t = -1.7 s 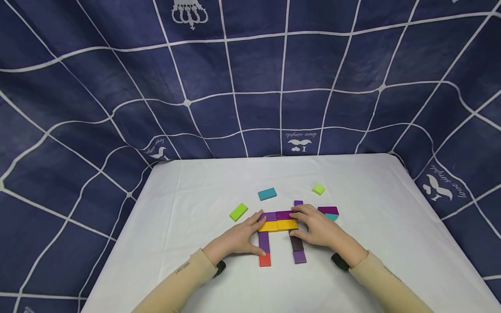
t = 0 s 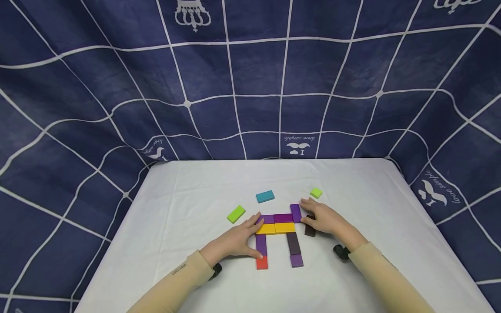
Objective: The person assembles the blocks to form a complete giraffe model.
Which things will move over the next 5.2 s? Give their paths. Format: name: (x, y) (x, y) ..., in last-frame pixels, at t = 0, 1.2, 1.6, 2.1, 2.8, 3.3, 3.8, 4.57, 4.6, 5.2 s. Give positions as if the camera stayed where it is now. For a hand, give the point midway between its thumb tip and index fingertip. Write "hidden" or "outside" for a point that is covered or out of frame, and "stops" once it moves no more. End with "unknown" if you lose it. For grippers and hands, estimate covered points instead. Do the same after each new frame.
dark brown rectangular block: (310, 226) (299, 190) (296, 191) (295, 194) stops
right hand: (299, 214) (296, 192) (294, 194) (295, 198) (291, 206) (294, 215) (294, 214) (296, 196) stops

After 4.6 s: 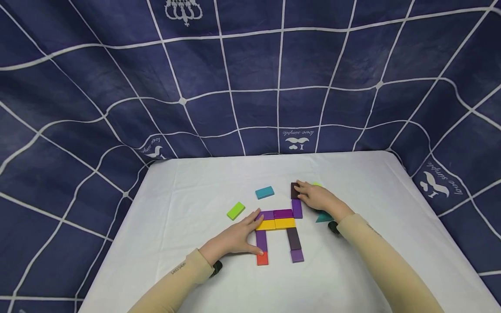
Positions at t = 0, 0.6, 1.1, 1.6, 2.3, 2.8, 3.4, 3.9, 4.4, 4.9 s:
teal rectangular block: (265, 192) (265, 192) (265, 192) (265, 192) (288, 170) (300, 176) (302, 173) (296, 175) stops
right hand: (295, 192) (295, 194) (294, 188) (269, 190) (289, 173) (300, 173) (303, 175) (301, 179) (299, 181) (293, 186)

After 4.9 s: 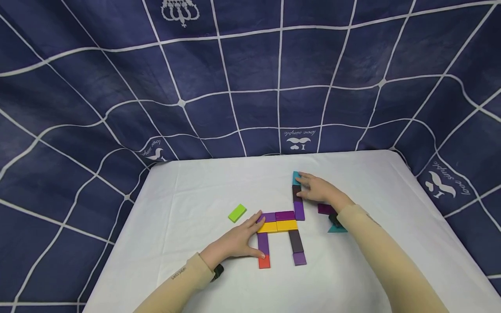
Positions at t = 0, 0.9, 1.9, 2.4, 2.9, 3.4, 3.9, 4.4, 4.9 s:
right hand: (295, 187) (295, 200) (287, 239) unknown

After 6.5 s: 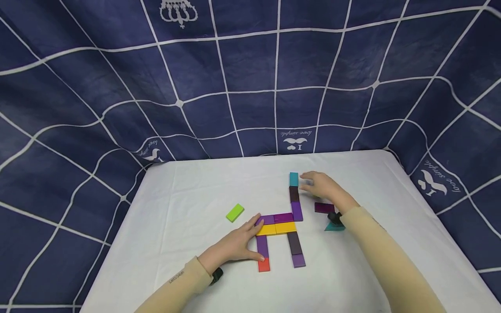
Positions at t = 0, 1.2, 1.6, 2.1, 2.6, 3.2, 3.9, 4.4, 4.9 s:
dark magenta rectangular block: (324, 208) (311, 174) (312, 178) (308, 173) (299, 166) (295, 166) stops
small lime green square block: (318, 193) (318, 193) (318, 193) (318, 193) (318, 193) (318, 193) (318, 193) (317, 193) (314, 179)
right hand: (299, 184) (314, 178) (313, 181) (310, 179) (303, 176) (299, 175) (299, 174) (314, 194) (314, 182)

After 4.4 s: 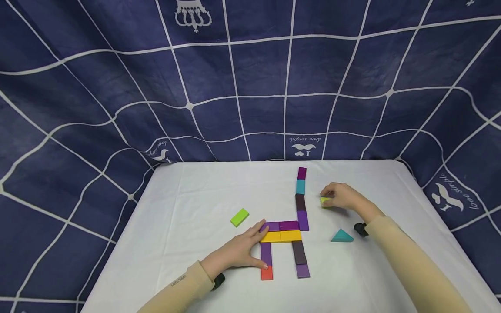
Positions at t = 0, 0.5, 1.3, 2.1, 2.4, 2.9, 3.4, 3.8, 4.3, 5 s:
small lime green square block: (325, 202) (323, 187) (312, 165) (310, 167) (308, 164) (301, 164) stops
teal triangular block: (341, 236) (341, 236) (341, 236) (341, 236) (341, 236) (341, 236) (341, 236) (341, 236) (341, 236) (324, 184)
right hand: (321, 202) (322, 189) (314, 168) (315, 170) (311, 169) (303, 169) (303, 170) (315, 183) (333, 242) (322, 187)

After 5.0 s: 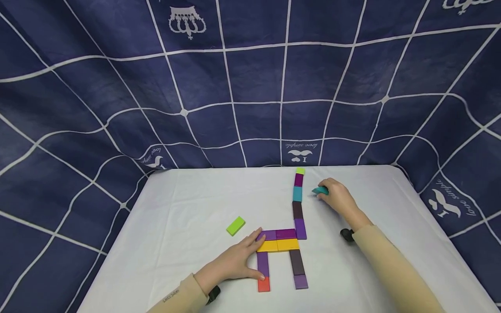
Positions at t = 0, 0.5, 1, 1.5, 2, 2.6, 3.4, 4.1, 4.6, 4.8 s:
teal triangular block: (321, 190) (320, 191) (317, 190) (313, 175) stops
right hand: (319, 193) (323, 192) (321, 199) (315, 184) (315, 179) (314, 178) (322, 177) (300, 231) (295, 252) (297, 248)

